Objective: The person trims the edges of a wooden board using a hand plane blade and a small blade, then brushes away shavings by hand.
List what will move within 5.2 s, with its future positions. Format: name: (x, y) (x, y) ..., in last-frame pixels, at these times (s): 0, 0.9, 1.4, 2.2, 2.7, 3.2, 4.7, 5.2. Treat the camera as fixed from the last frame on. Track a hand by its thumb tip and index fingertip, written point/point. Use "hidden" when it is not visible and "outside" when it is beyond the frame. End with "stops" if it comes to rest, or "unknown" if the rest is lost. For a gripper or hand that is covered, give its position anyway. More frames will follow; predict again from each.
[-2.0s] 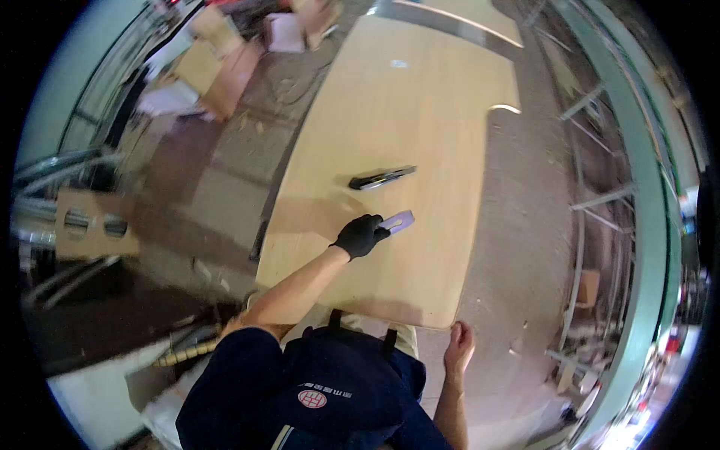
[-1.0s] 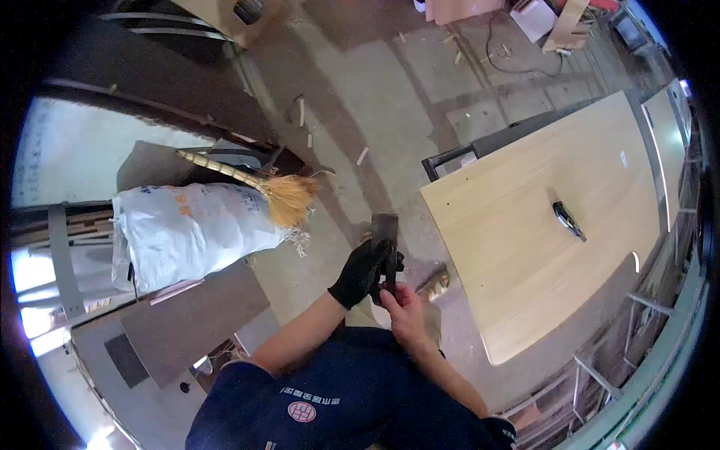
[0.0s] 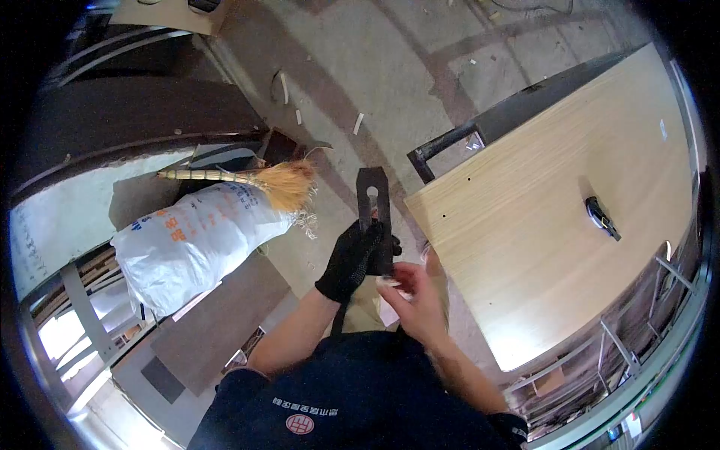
slotted metal plane blade: (375, 220) (386, 181) (388, 177) (378, 148) (405, 194) (421, 191) (446, 264) (469, 306)
left hand: (376, 230)/(386, 229) (395, 190)/(397, 188) (400, 187)/(397, 188) (392, 162)/(395, 163) (414, 204)/(405, 189) (429, 198)/(421, 183) (462, 265)/(450, 263) (477, 305)/(467, 298)
right hand: (385, 289)/(397, 269) (484, 198)/(511, 163) (481, 198)/(511, 162) (483, 199)/(511, 162) (481, 200)/(509, 163) (484, 197)/(512, 163) (516, 285)/(537, 260) (519, 283)/(540, 259)

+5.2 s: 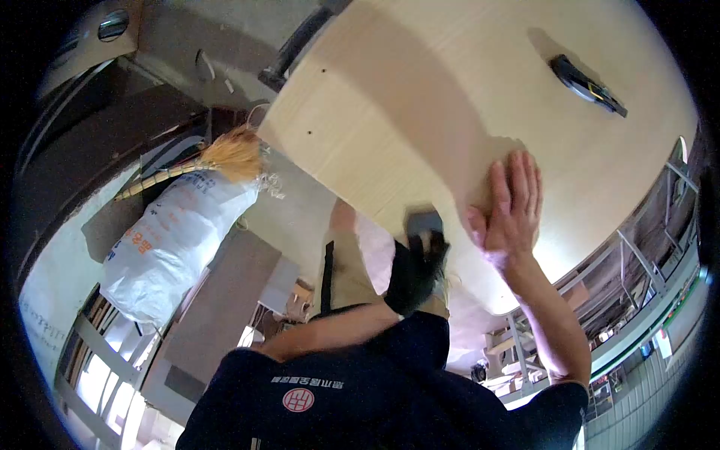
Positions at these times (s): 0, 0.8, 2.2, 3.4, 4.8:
slotted metal plane blade: (426, 242) (443, 275) (480, 308) stops
left hand: (435, 240)/(423, 232) (453, 260)/(445, 260) (465, 311)/(465, 303) (485, 312)/(479, 311) (488, 306)/(483, 307)
right hand: (474, 205)/(498, 162) (529, 259)/(555, 224) (529, 275)/(553, 245) (540, 271)/(534, 258) (534, 275)/(527, 260)

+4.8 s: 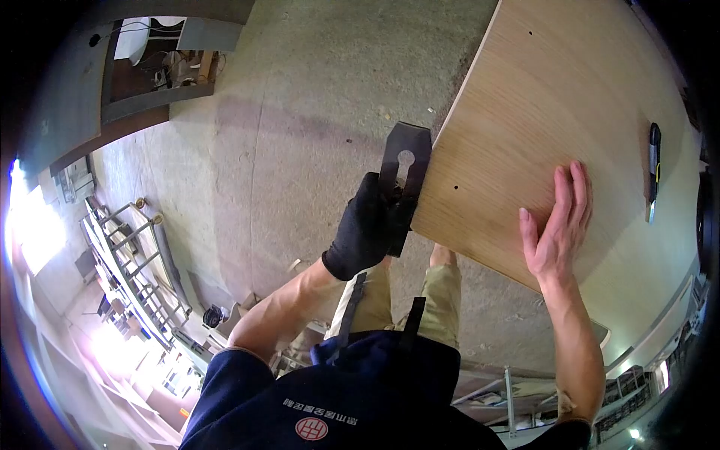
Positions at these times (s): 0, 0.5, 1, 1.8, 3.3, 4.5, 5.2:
slotted metal plane blade: (401, 187) (403, 175) (402, 236) (429, 223) (486, 261) (530, 304) (592, 327)
left hand: (402, 200)/(395, 195) (409, 187)/(401, 181) (413, 239)/(406, 220) (445, 214)/(409, 192) (494, 239)/(489, 234) (537, 288)/(534, 283) (598, 317)/(593, 310)
right hand: (527, 209)/(563, 166) (530, 212)/(563, 169) (530, 213)/(563, 168) (526, 209)/(562, 168) (589, 267)/(607, 231) (624, 298)/(642, 273) (623, 299)/(642, 274)

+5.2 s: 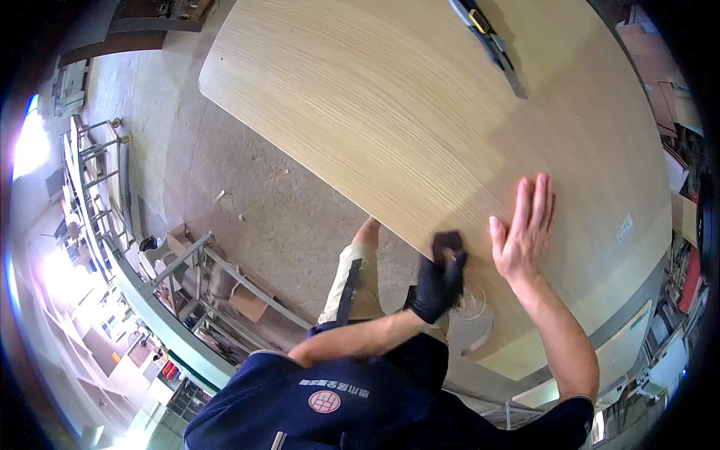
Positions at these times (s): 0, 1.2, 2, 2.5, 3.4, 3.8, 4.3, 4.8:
slotted metal plane blade: (449, 264) (482, 294) (487, 291) (488, 305) (487, 314) (488, 322) (485, 328) (478, 332)
left hand: (460, 251)/(451, 238) (497, 290)/(490, 273) (496, 309)/(493, 300) (494, 323)/(480, 325) (492, 329)/(481, 333) (491, 339)/(476, 342) (487, 348)/(472, 346) (479, 352)/(471, 346)
right hand: (497, 217)/(528, 179) (561, 299)/(590, 282) (565, 296)/(592, 283) (525, 372)/(529, 370) (503, 367)/(498, 354) stops

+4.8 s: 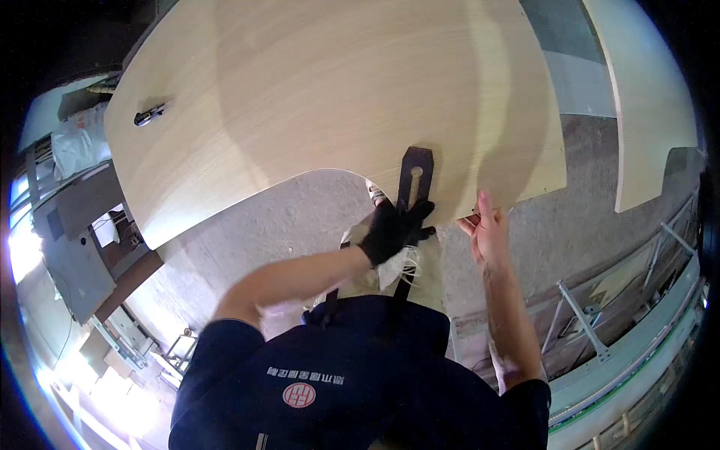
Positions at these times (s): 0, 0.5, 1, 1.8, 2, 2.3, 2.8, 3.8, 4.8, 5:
slotted metal plane blade: (413, 195) (391, 200) (226, 203) (221, 66) stops
black and yellow utility knife: (150, 114) (150, 114) (150, 114) (155, 113) (154, 124) (179, 154) (389, 283) (385, 258) (375, 225) (349, 208)
left hand: (427, 209)/(419, 214) (385, 224)/(378, 224) (222, 221)/(232, 225) (151, 120)/(143, 106) (151, 129)/(146, 125) (180, 160)/(172, 154) (402, 286)/(392, 274) (400, 263)/(398, 235) (391, 225)/(373, 196) (364, 207)/(342, 178)
right hand: (484, 194)/(475, 190) (487, 226)/(479, 223) (507, 211)/(502, 215) (473, 257)/(468, 261) (472, 253)/(477, 249) (491, 197)/(509, 179) (465, 203)/(473, 161) (445, 208)/(450, 169) (449, 209)/(454, 169) (452, 209)/(455, 172)

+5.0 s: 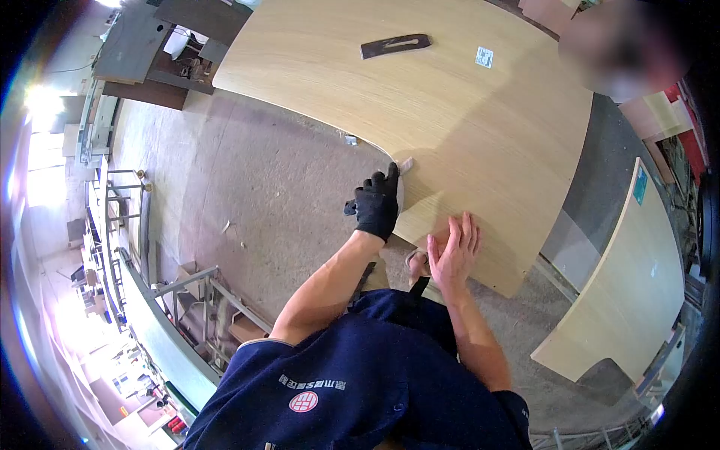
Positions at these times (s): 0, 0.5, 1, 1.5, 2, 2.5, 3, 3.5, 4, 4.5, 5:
black and yellow utility knife: (377, 188) (379, 182) (341, 154) (287, 128) (233, 109) (207, 98) (198, 93) (192, 94) (188, 92) (186, 92) (190, 86)
left hand: (387, 194)/(393, 167) (388, 182)/(385, 160) (347, 148)/(339, 132) (295, 123)/(292, 115) (248, 107)/(245, 99) (221, 98)/(221, 92) (214, 97)/(213, 90) (210, 100)/(211, 87) (208, 99)/(211, 84) (206, 97)/(208, 86) (207, 95)/(212, 81)
right hand: (435, 238)/(456, 218) (434, 237)/(455, 216) (435, 240)/(456, 216) (431, 230)/(452, 208) (381, 126)/(400, 104) (380, 121)/(399, 101) (376, 118)/(399, 99) (247, 77)/(254, 59) stops

